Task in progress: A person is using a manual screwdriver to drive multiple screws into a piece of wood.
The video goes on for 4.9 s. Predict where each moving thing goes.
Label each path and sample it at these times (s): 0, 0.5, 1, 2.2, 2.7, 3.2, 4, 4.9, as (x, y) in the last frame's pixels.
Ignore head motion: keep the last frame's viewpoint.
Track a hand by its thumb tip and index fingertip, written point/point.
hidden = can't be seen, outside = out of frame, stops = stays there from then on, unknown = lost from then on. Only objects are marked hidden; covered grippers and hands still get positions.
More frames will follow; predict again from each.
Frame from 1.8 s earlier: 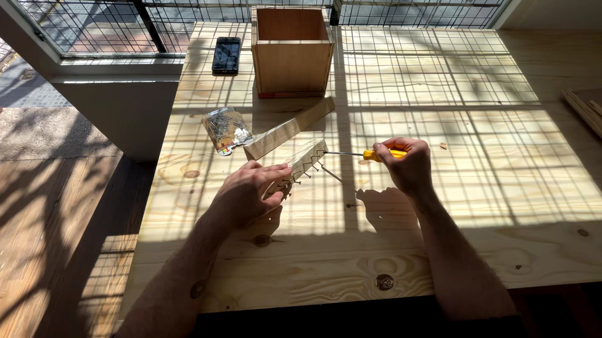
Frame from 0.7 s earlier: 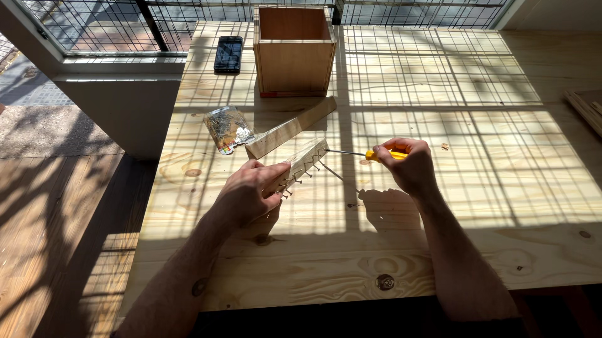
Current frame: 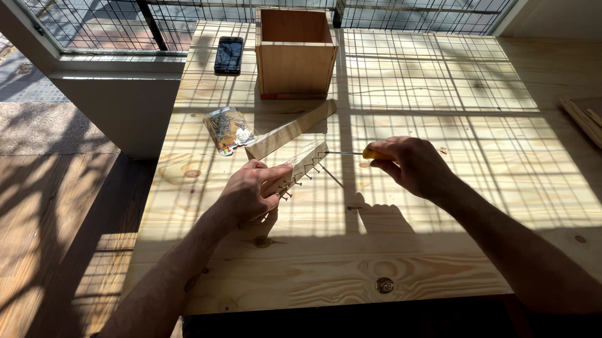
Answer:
yellow-handled screwdriver: (369, 154) (364, 157) (362, 156) (364, 164) (375, 168) (350, 155) (342, 143) (355, 170)
small dark screw: (325, 152) (324, 153) (324, 151) (322, 151) (360, 142) stops
right hand: (375, 160)/(371, 150) (362, 165)/(366, 153) (368, 164)/(369, 152) (365, 170)/(368, 165) (377, 180)/(378, 171) (340, 161)/(341, 156) (332, 146)/(335, 144) (358, 181)/(353, 166)

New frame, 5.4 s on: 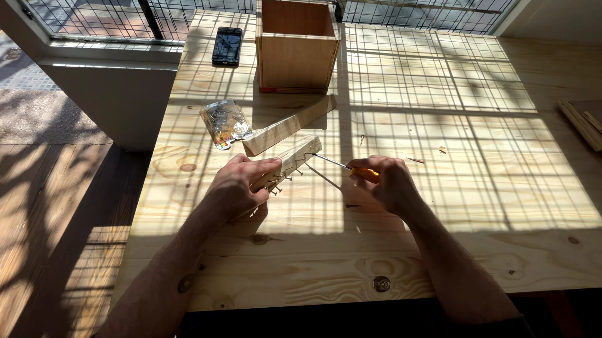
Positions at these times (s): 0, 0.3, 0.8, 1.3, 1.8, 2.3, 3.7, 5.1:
yellow-handled screwdriver: (354, 169) (353, 166) (345, 160) (350, 161) (354, 162) (371, 158) (377, 125) (349, 176)
small dark screw: (309, 154) (310, 155) (309, 154) (308, 154) (309, 155) hidden hidden (372, 141)
right hand: (353, 179)/(348, 165) (352, 165)/(353, 170) (351, 166)/(356, 162) (350, 171)/(360, 163) (352, 171)/(360, 162) (363, 172)/(362, 168) (374, 135)/(374, 130) (354, 189)/(348, 173)

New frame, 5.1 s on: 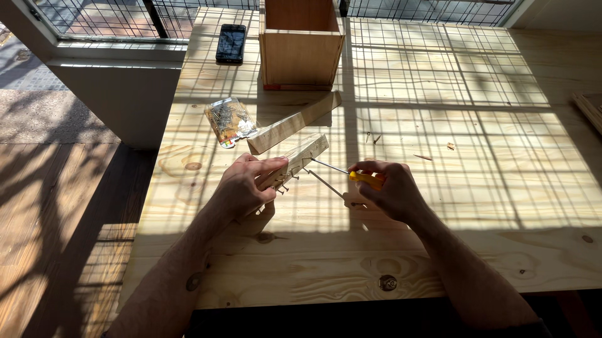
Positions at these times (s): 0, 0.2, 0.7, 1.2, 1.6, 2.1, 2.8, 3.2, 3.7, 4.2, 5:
yellow-handled screwdriver: (353, 175) (353, 174) (354, 174) (352, 173) (348, 159) (347, 155) (354, 159) (358, 165) (353, 168) (320, 157) (383, 162)
small dark screw: (309, 158) (309, 158) (309, 158) (308, 158) (308, 159) (309, 157) (310, 159) (310, 161) (314, 174) stops
left hand: (268, 192)/(284, 165) (267, 192)/(283, 164) (267, 192)/(283, 164) (266, 192)/(283, 164) (265, 192)/(283, 163) (267, 192)/(283, 162) (266, 192)/(283, 163) (267, 192)/(283, 163) (268, 192)/(285, 163) (269, 192)/(281, 166) (291, 194)/(295, 172)
right hand: (358, 188)/(352, 171) (360, 186)/(354, 170) (360, 187)/(354, 171) (354, 173)/(350, 181) (356, 163)/(359, 161) (356, 161)/(363, 163) (361, 168)/(356, 153) (363, 176)/(360, 160) (344, 174)/(355, 181) (311, 162)/(319, 169) (377, 169)/(380, 164)

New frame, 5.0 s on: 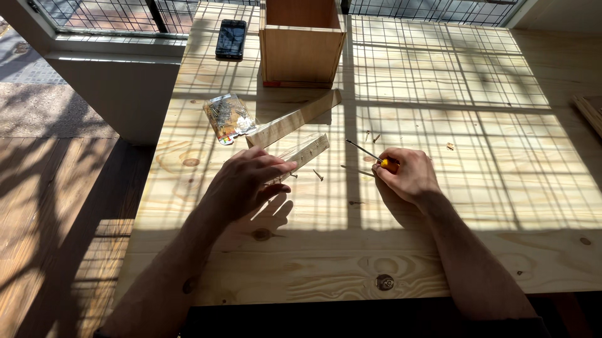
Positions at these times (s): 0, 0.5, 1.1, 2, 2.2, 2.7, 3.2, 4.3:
yellow-handled screwdriver: (382, 161) (381, 172) (380, 171) (339, 183) (339, 183) (336, 166) (333, 163) (331, 174)
wooden block with a row of screws: (293, 162) (304, 149) (297, 156) (285, 169) stops
small dark screw: (318, 176) (350, 155) (376, 138) (358, 140) stops
left hand: (289, 192)/(293, 170) (316, 172)/(322, 174) (370, 132)/(366, 139) (258, 195)/(263, 175) stops
right hand: (376, 168)/(379, 164) (374, 179)/(385, 176) (373, 179)/(384, 177) (345, 194)/(327, 176) (345, 193)/(327, 175) (337, 162)/(338, 172) (338, 163)/(343, 161) (336, 186)/(340, 178)

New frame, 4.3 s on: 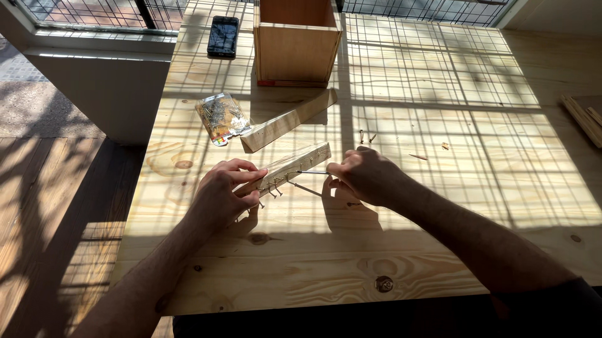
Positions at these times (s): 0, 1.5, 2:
right hand: (338, 186)/(342, 177) (338, 178)/(330, 174) (332, 172)/(333, 172)

